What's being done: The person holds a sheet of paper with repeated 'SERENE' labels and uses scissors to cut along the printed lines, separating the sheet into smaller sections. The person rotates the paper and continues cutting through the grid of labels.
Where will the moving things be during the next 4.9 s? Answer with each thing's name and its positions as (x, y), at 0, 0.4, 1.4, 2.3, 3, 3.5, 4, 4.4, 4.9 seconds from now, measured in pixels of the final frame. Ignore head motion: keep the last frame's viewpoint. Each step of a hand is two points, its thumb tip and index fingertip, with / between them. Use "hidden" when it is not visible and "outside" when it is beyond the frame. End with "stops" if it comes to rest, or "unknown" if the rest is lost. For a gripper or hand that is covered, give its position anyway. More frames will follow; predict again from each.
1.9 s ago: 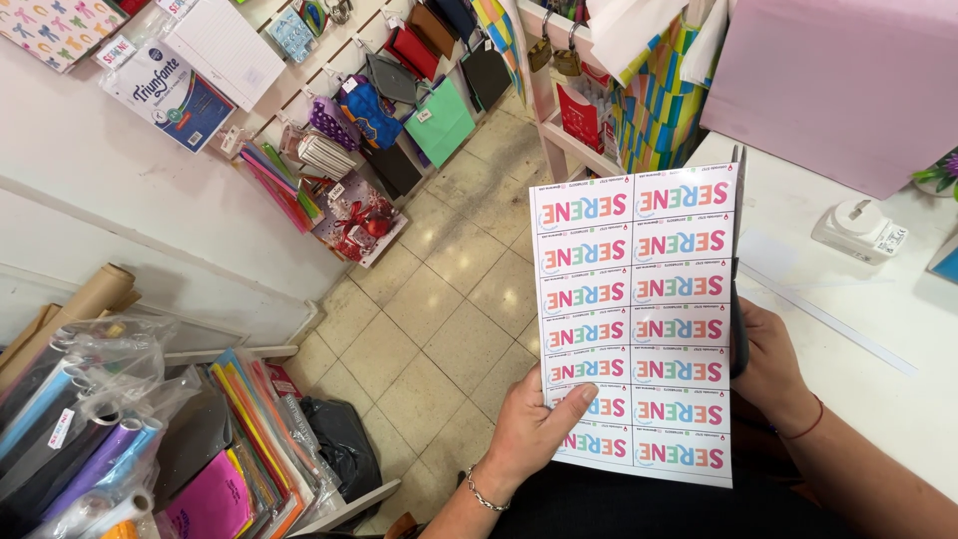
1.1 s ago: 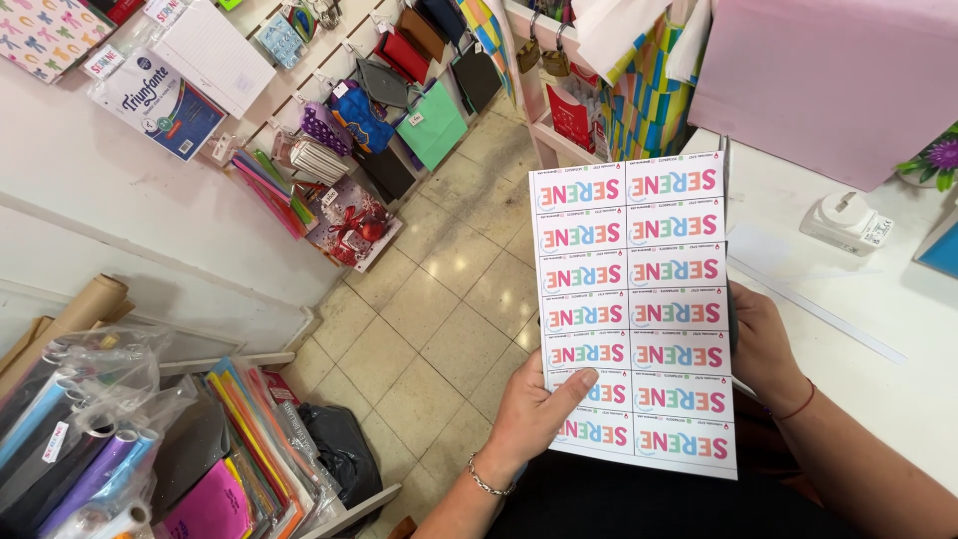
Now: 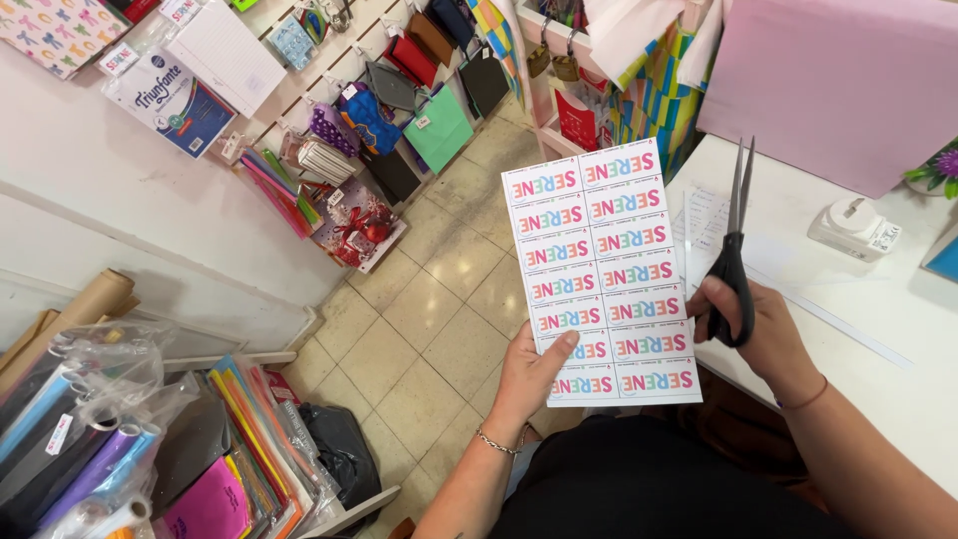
sheet of SERENE labels: (599, 277) (583, 278) (586, 306) (497, 269) (516, 267) (517, 264) (515, 264) (510, 264) (504, 266)
black-handled scissors: (732, 252) (703, 284) (712, 307) (721, 341) (689, 340) (688, 335) (683, 333) stops
left hand: (574, 338)/(570, 317) (561, 341)/(556, 322) (475, 323)/(405, 268) (440, 343)/(436, 334) (451, 346)/(444, 329) (451, 343)/(440, 320) (449, 344)/(439, 319) (445, 346)/(434, 320) (441, 349)/(427, 322)
right hand: (704, 283)/(694, 310) (667, 337)/(680, 333) (684, 349)/(691, 338) (718, 378)/(699, 383) (683, 376)/(666, 377) (682, 371)/(666, 374) (679, 370)/(664, 373) (675, 371)/(672, 387) (672, 373)/(679, 397)

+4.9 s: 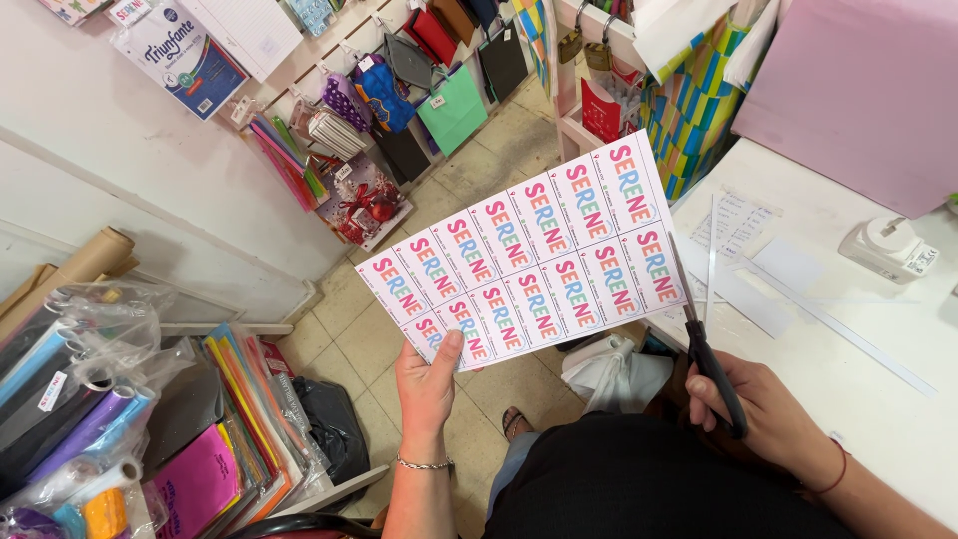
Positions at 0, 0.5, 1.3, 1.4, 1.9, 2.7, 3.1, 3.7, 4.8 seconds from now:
sheet of SERENE labels: (525, 256) (524, 259) (552, 290) (553, 290) (551, 290) (573, 313) (582, 308) (591, 294) (574, 274)
black-handled scissors: (699, 337) (696, 335) (712, 343) (711, 343) (710, 343) (727, 325) (734, 326) (734, 318) (778, 275)
left hand: (455, 336)/(442, 307) (454, 341)/(441, 312) (472, 353)/(465, 326) (471, 354)/(465, 328) (469, 354)/(463, 329) (488, 362)/(485, 336) (495, 355)/(493, 330) (509, 336)/(508, 316) (510, 350)/(512, 338)
right hand: (689, 379)/(693, 403) (684, 383)/(696, 407) (686, 378)/(693, 412) (685, 377)/(692, 409) (680, 376)/(693, 406) (700, 373)/(695, 380) (707, 370)/(700, 380) (718, 371)/(707, 378) (711, 300)/(711, 301)

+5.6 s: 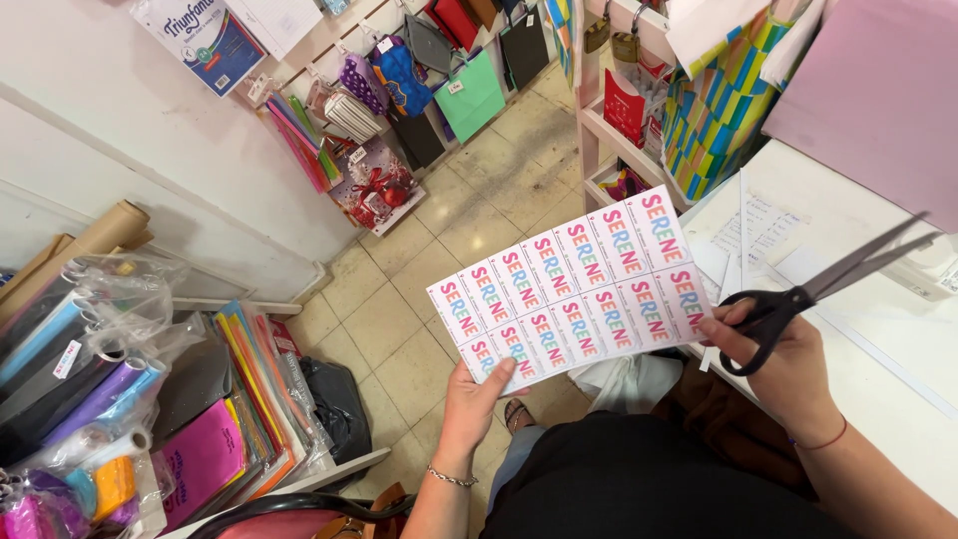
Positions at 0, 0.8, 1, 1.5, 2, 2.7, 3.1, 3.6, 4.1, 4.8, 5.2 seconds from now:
sheet of SERENE labels: (566, 295) (507, 282) (508, 283) (512, 285) (510, 282) (517, 285) (516, 284) (515, 283) (525, 289) (541, 298) (548, 307)
black-handled scissors: (801, 298) (676, 346) (674, 346) (675, 345) (675, 344) (676, 344) (673, 342) (673, 341) (677, 349) (691, 350) (695, 346)
left hand: (511, 366)/(509, 347) (449, 355)/(440, 329) (451, 356)/(443, 331) (453, 357)/(444, 330) (452, 356)/(441, 328) (456, 356)/(447, 329) (457, 354)/(447, 326) (454, 351)/(443, 322) (461, 355)/(458, 328) (473, 359)/(471, 331) (477, 362)/(477, 334)
right hand: (706, 327)/(726, 329) (674, 389)/(675, 403) (671, 388)/(673, 400) (671, 386)/(669, 401) (668, 385)/(684, 415) (668, 385)/(682, 417) (664, 383)/(680, 418) (662, 380)/(681, 413) (658, 374)/(673, 408) (664, 368)/(677, 400) (672, 371)/(669, 384)

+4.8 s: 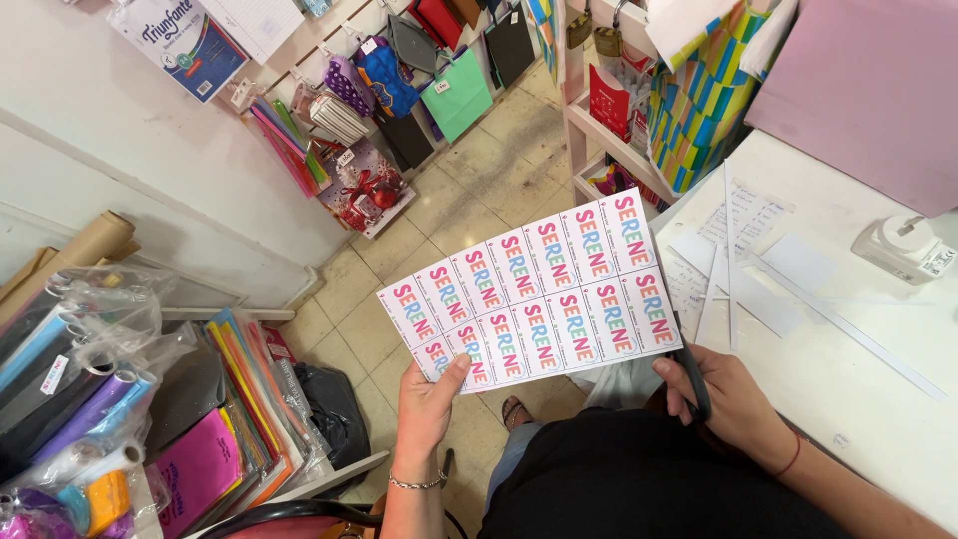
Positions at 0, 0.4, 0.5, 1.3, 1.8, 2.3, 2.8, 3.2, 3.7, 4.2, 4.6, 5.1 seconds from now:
sheet of SERENE labels: (531, 296) (538, 305) (546, 310) (562, 308) (578, 304) (600, 308) (584, 326) (450, 237) (482, 235) stops
black-handled scissors: (683, 343) (686, 339) (692, 336) (722, 300) (763, 292) (808, 278) (802, 280) (649, 362) (639, 361) (633, 358) stops
left hand: (465, 360)/(462, 332) (469, 363)/(468, 335) (474, 366)/(473, 336) (485, 358)/(486, 330) (507, 363)/(509, 337) (485, 362)/(476, 330) (502, 390)/(511, 382) (476, 338)/(475, 325) (499, 341)/(498, 329) stops
right hand: (657, 362)/(670, 394) (664, 365)/(662, 377) (671, 362)/(663, 375) (702, 339)/(690, 363) (695, 337)/(700, 338) (721, 322)/(735, 318) (718, 322)/(710, 325) (650, 400)/(631, 393) (637, 402)/(628, 408) (632, 400)/(624, 403) (634, 399)/(636, 412) (634, 398)/(652, 424)

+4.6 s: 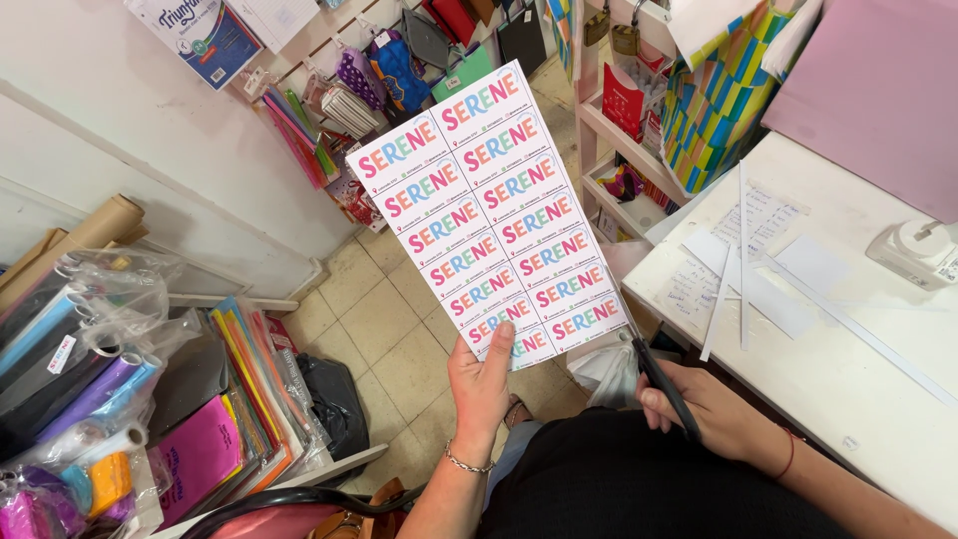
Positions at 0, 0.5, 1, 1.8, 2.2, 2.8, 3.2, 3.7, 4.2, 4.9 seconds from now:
sheet of SERENE labels: (491, 225) (494, 222) (497, 219) (548, 233) (557, 229) (561, 228) (595, 256) (602, 255) (609, 253) (619, 255)
black-handled scissors: (642, 350) (644, 349) (645, 345) (670, 350) (676, 350) (685, 376) (695, 341) (699, 342) (704, 347) (709, 337)
left hand: (506, 330)/(503, 314) (510, 328)/(506, 312) (511, 324)/(507, 311) (542, 335)/(540, 322) (549, 333)/(546, 318) (554, 334)/(552, 318) (571, 355)/(573, 337) (575, 354)/(577, 336) (581, 352)/(582, 334) (586, 354)/(588, 337)
right hand: (641, 393)/(643, 406) (641, 392)/(658, 419) (642, 388)/(663, 414) (648, 374)/(653, 396) (651, 371)/(659, 397) (650, 369)/(658, 399) (659, 375)/(649, 348) (674, 375)/(663, 382) (676, 375)/(663, 364) (678, 356)/(665, 345)

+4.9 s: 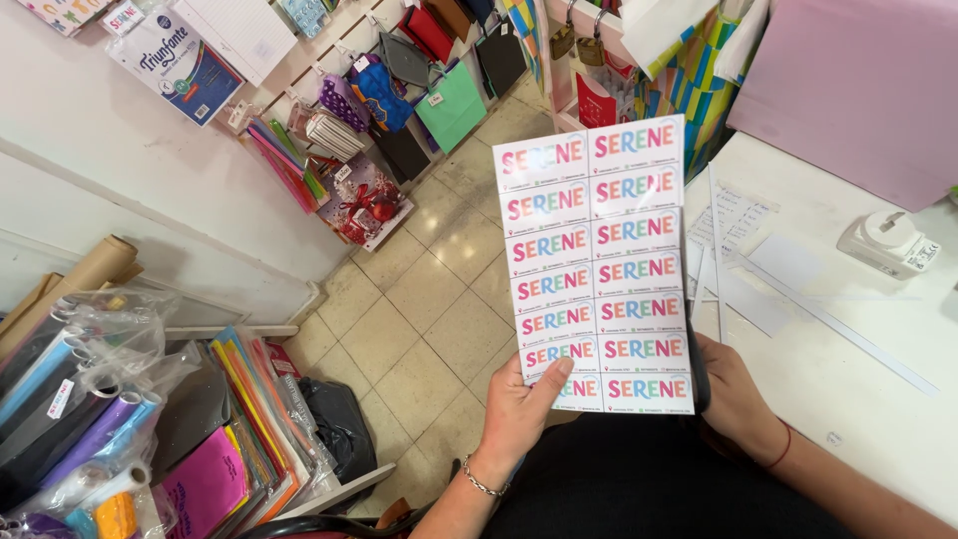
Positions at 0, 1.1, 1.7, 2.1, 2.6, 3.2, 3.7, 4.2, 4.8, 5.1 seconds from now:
sheet of SERENE labels: (594, 265) (607, 277) (604, 279) (626, 297) (628, 299) (639, 314) (645, 308) (683, 278) (497, 195) (502, 206)
black-handled scissors: (693, 338) (705, 347) (702, 347) (721, 323) (723, 327) (739, 296) (742, 296) (775, 273) (696, 372) (657, 387)
left hand: (568, 366)/(570, 348) (577, 373)/(580, 357) (578, 377)/(582, 362) (588, 388)/(591, 374) (589, 390)/(592, 375) (592, 400)/(595, 385) (596, 392)/(599, 380) (632, 349)/(621, 351) (535, 307)/(528, 295) (542, 323)/(534, 309)
right hand: (664, 359)/(651, 348) (672, 356)/(660, 344) (669, 356)/(657, 343) (686, 343)/(672, 333) (689, 346)/(676, 337) (694, 340)/(684, 329) (703, 337)/(698, 328) (727, 290)/(738, 316) (686, 398)/(683, 397) (645, 415)/(643, 413)

